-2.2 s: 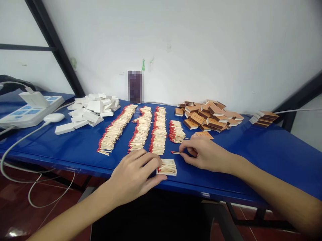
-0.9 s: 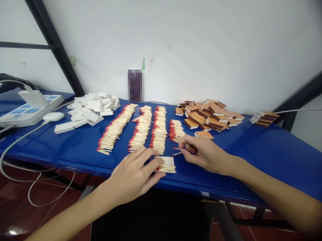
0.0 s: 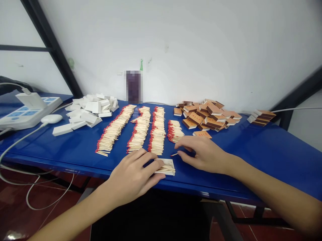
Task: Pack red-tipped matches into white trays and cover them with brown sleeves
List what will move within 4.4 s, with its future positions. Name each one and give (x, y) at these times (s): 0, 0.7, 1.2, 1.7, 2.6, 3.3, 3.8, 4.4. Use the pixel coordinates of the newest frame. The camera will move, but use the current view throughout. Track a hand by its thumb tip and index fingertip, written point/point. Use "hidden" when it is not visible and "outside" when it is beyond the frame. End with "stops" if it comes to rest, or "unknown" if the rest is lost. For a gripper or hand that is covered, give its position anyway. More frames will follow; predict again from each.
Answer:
small bunch of red-tipped matches: (176, 154) (169, 156) (165, 162) hidden hidden hidden hidden hidden
left hand: (162, 174)/(163, 166) (162, 171)/(164, 155) (162, 173)/(162, 162) (162, 174)/(163, 166) stops
right hand: (180, 152)/(177, 153) (175, 155)/(177, 158) (175, 158)/(174, 158) (169, 158)/(169, 159) (172, 174)/(170, 171) (173, 174)/(166, 171) stops

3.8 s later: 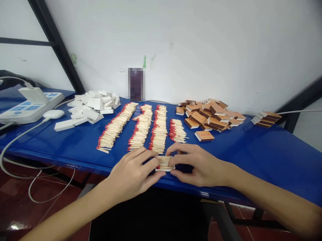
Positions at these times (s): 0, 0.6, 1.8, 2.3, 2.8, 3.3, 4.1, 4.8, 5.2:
right hand: (174, 172)/(169, 171) (174, 171)/(167, 169) (174, 171)/(165, 163) (174, 172)/(166, 169) (173, 172)/(163, 171) (173, 171)/(165, 164) (185, 143)/(184, 142) (185, 143)/(185, 144) (184, 143)/(182, 145)

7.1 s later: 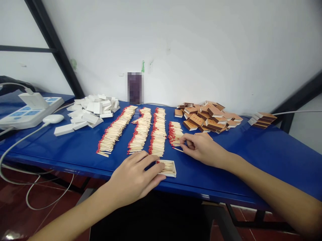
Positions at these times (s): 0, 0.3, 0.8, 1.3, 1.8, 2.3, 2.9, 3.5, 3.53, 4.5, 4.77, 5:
right hand: (182, 146)/(184, 148) (182, 146)/(183, 147) (182, 148)/(183, 151) (181, 148)/(183, 152) (181, 149)/(181, 152) (182, 145)/(173, 145) (182, 148)/(173, 147) (181, 147)/(172, 147) (182, 147)/(173, 147) (181, 145)/(175, 147) (179, 146)/(178, 149) (178, 147)/(179, 151)

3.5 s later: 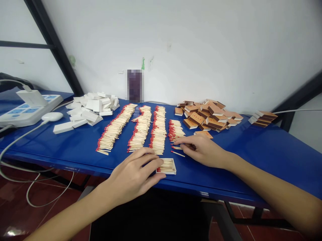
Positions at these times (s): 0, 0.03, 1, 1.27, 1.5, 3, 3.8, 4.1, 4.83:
right hand: (181, 146)/(172, 146) (181, 146)/(172, 146) (181, 144)/(175, 145) (179, 145)/(178, 147) (178, 145)/(179, 149) (178, 148)/(181, 149) (175, 152)/(177, 147) (179, 152)/(179, 150) (180, 151)/(182, 152)

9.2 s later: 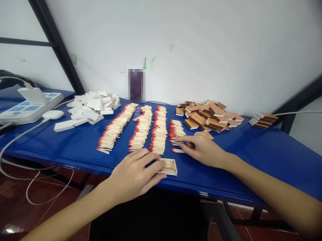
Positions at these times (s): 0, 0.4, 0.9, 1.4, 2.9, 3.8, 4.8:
left hand: (164, 174)/(164, 166) (164, 175)/(164, 167) (165, 173)/(165, 167) (165, 174)/(164, 166) (164, 174)/(165, 166) (164, 173)/(167, 159) (164, 172)/(166, 161)
right hand: (180, 144)/(173, 142) (180, 145)/(172, 145) (180, 145)/(172, 142) (181, 143)/(173, 142) (179, 147)/(176, 146) (178, 150)/(177, 153) (178, 148)/(175, 151)

